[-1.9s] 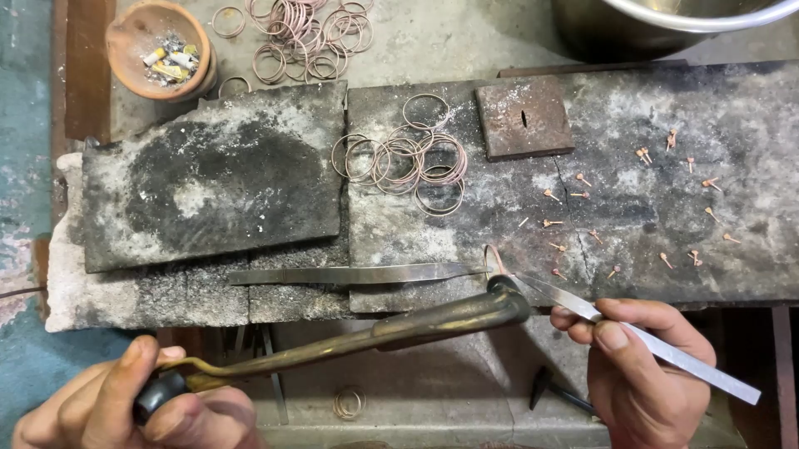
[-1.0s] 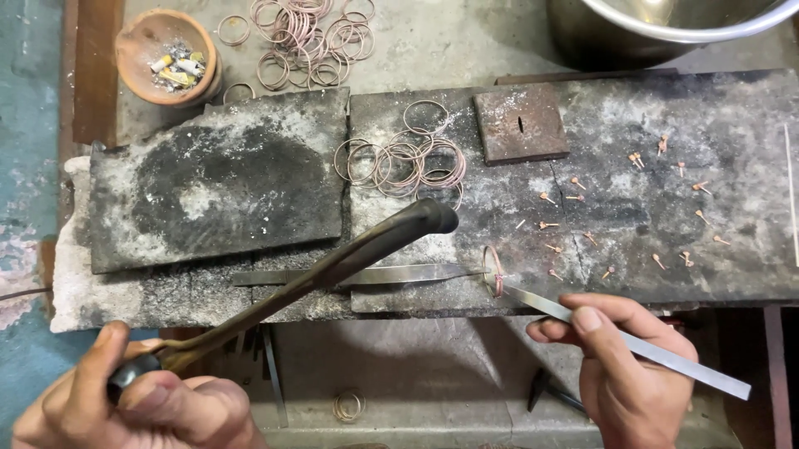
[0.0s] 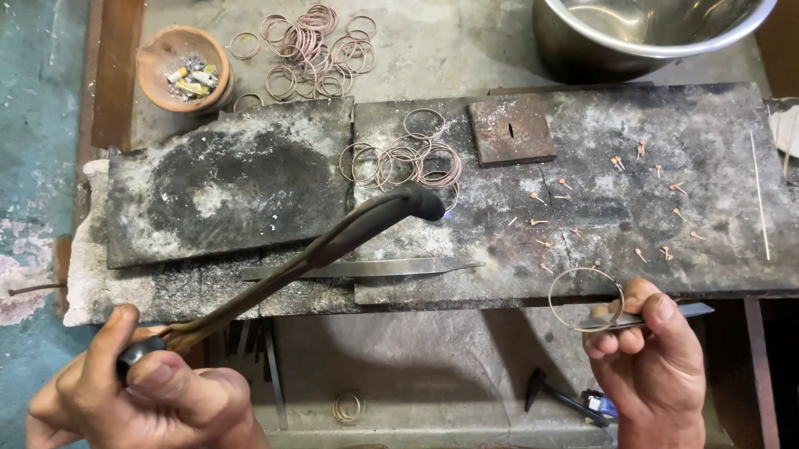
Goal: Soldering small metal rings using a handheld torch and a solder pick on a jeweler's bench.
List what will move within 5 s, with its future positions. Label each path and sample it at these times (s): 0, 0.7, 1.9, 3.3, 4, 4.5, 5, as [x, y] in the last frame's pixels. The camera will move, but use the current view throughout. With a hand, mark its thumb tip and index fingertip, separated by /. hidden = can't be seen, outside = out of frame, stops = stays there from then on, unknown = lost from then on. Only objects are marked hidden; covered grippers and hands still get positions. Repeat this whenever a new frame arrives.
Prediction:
handheld gas torch: [281, 277] [287, 275] [284, 276] [292, 256] [293, 248] [296, 244] [403, 173]
long steel tweezers: [643, 319] [684, 343] [697, 351] [700, 416] [706, 391] [653, 367] [624, 334]
copper wire ring: [586, 299] [543, 300] [554, 313] [531, 333] [534, 284] [509, 263] [500, 255]
left hand: [138, 366]/[123, 314] [147, 358]/[132, 308] [140, 364]/[125, 312] [164, 322]/[168, 269] [191, 331]/[175, 297] [194, 324]/[162, 308] [332, 268]/[324, 257]
right hand: [654, 301]/[635, 316] [673, 333]/[649, 335] [704, 340]/[694, 357] [649, 406]/[642, 388] [628, 358]/[636, 352] [573, 327]/[592, 327] [566, 309]/[576, 300]

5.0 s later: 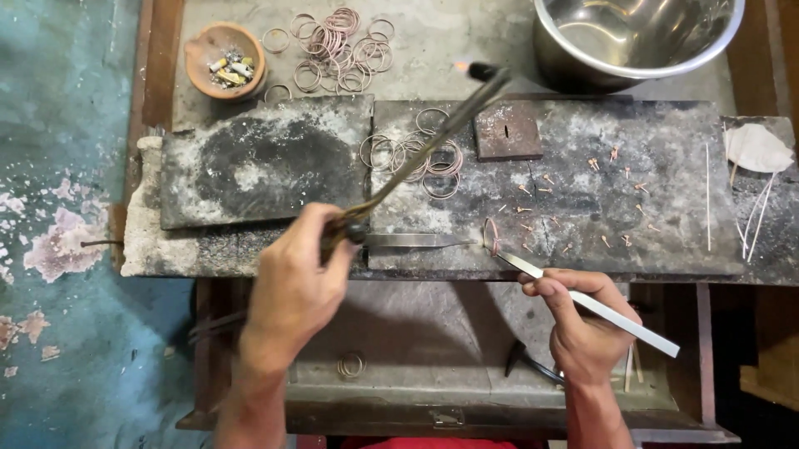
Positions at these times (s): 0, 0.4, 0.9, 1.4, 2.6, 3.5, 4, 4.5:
handheld gas torch: [415, 162] [464, 169] [464, 169] [414, 170] [358, 275] stops
left hand: [353, 237]/[347, 228] [397, 249]/[387, 223] [396, 250]/[388, 222] [363, 267]/[307, 233] [256, 310]/[237, 265] [256, 312]/[228, 261] stops
right hand: [540, 280]/[550, 273] [534, 281]/[544, 279] [532, 278]/[539, 275] [569, 300]/[571, 275] [560, 288]/[563, 273] stops

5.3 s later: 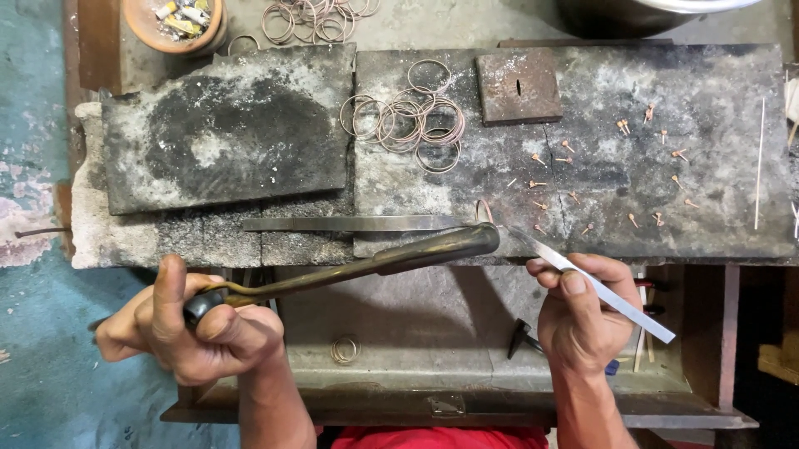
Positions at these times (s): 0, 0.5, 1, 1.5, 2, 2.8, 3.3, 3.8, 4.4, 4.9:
handheld gas torch: [340, 272] [340, 271] [341, 269] [342, 269] [325, 257] [316, 252] [297, 241] [278, 246] [236, 230] [190, 192]
long steel tweezers: [593, 286] [592, 285] [592, 285] [593, 285] [593, 285] [594, 285] [602, 277] outside [579, 63] [683, 112]
copper wire ring: [483, 212] [483, 212] [483, 212] [483, 212] [483, 212] [483, 212] [482, 225] [534, 105] outside outside
copper wire ring: [428, 75] [428, 75] [428, 75] [428, 75] [428, 75] [428, 75] [428, 75] [428, 75] [428, 75] [477, 99]
left hand: [209, 322]/[172, 259] [211, 321]/[173, 259] [213, 320]/[179, 257] [214, 320]/[180, 257] [201, 320]/[159, 258] [194, 313]/[158, 256] [183, 302]/[157, 249] [152, 315]/[145, 258] [122, 309]/[115, 259] [104, 279]/[75, 252]
right hand: [572, 278]/[581, 262] [571, 277]/[580, 262] [571, 277]/[579, 262] [571, 276]/[580, 261] [571, 276]/[580, 261] [576, 276]/[581, 261] [557, 249]/[551, 240] outside [497, 52]/[503, 56] [583, 95]/[580, 117]

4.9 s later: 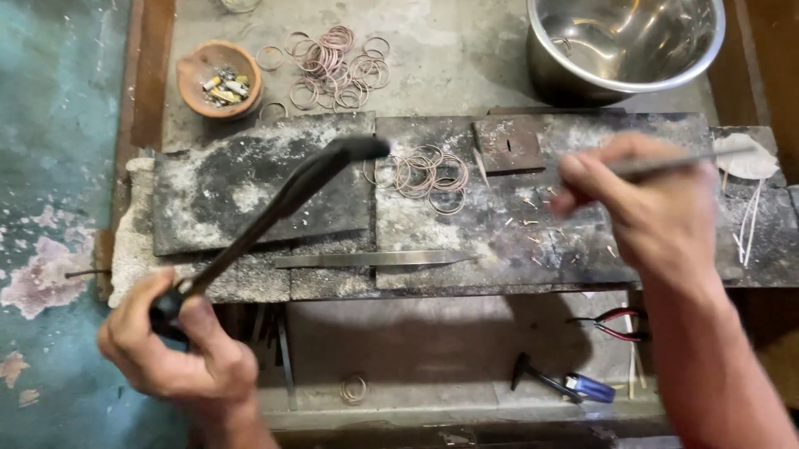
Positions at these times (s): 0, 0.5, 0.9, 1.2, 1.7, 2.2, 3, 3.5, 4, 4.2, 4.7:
handheld gas torch: [256, 231] [474, 177] [474, 167] [475, 174] [388, 160] [315, 258] [323, 246] [319, 263] [306, 253] [304, 246] [300, 262]
long steel tweezers: [637, 166] [609, 265] [602, 255] [598, 253] [703, 315] [754, 303] [734, 334] [591, 335] [752, 329] [754, 322] [722, 318]
copper wire ring: [479, 156] [493, 257] stops
left hand: [191, 302]/[159, 282] [422, 282]/[396, 250] [404, 272]/[395, 247] [407, 271]/[396, 248] [354, 272]/[308, 260] [266, 338]/[230, 320] [280, 319]/[242, 291] [262, 328]/[234, 299] [253, 322]/[226, 295] [258, 324]/[228, 294] [243, 329]/[216, 299]
right hand: [563, 154]/[562, 170] [581, 253]/[578, 268] [578, 240]/[572, 257] [576, 237]/[569, 250] [698, 301]/[692, 280] [729, 278]/[743, 276] [691, 294]/[704, 292] [554, 308]/[565, 302] [708, 294]/[726, 291] [707, 296]/[725, 287] [692, 288]/[688, 284]

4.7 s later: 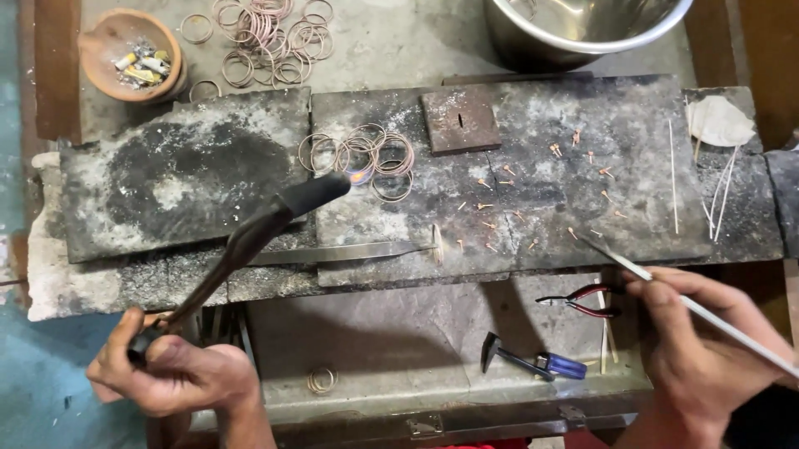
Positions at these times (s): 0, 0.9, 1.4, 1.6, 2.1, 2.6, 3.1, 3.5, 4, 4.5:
handheld gas torch: [227, 264] [232, 262] [238, 275] [240, 275] [242, 272] [238, 274] [237, 272] [236, 273] [237, 274] [241, 266]
long steel tweezers: [687, 303] [715, 286] [609, 289] [596, 274] [571, 324] [526, 339] [547, 326] [522, 346] [560, 352] [551, 288]
right hand: [657, 272]/[653, 266] [684, 267]/[692, 264] [548, 290]/[552, 272] [539, 278]/[540, 264] [541, 304]/[548, 292] [501, 321]/[510, 316] [517, 311]/[524, 295] [498, 326]/[505, 313] [526, 325]/[539, 309] [519, 267]/[530, 259]

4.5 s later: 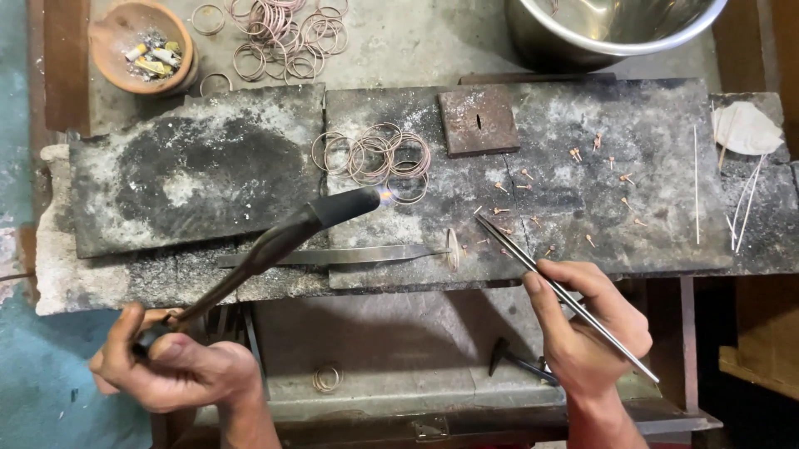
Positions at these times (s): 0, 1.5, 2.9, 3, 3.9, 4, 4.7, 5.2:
handheld gas torch: [250, 266] [236, 282] [314, 295] [312, 294] [318, 297] stops
long steel tweezers: [566, 297] [565, 324] [562, 305] [561, 305] [564, 309] stops
left hand: [156, 347]/[132, 311] [129, 373]/[122, 324] [183, 363]/[162, 295] [180, 363]/[158, 296] [182, 353]/[159, 290] [183, 353]/[156, 290] [182, 350]/[164, 289] [181, 350]/[164, 289]
right hand: [533, 274]/[545, 266] [515, 307]/[523, 291] [540, 306]/[550, 290] stops

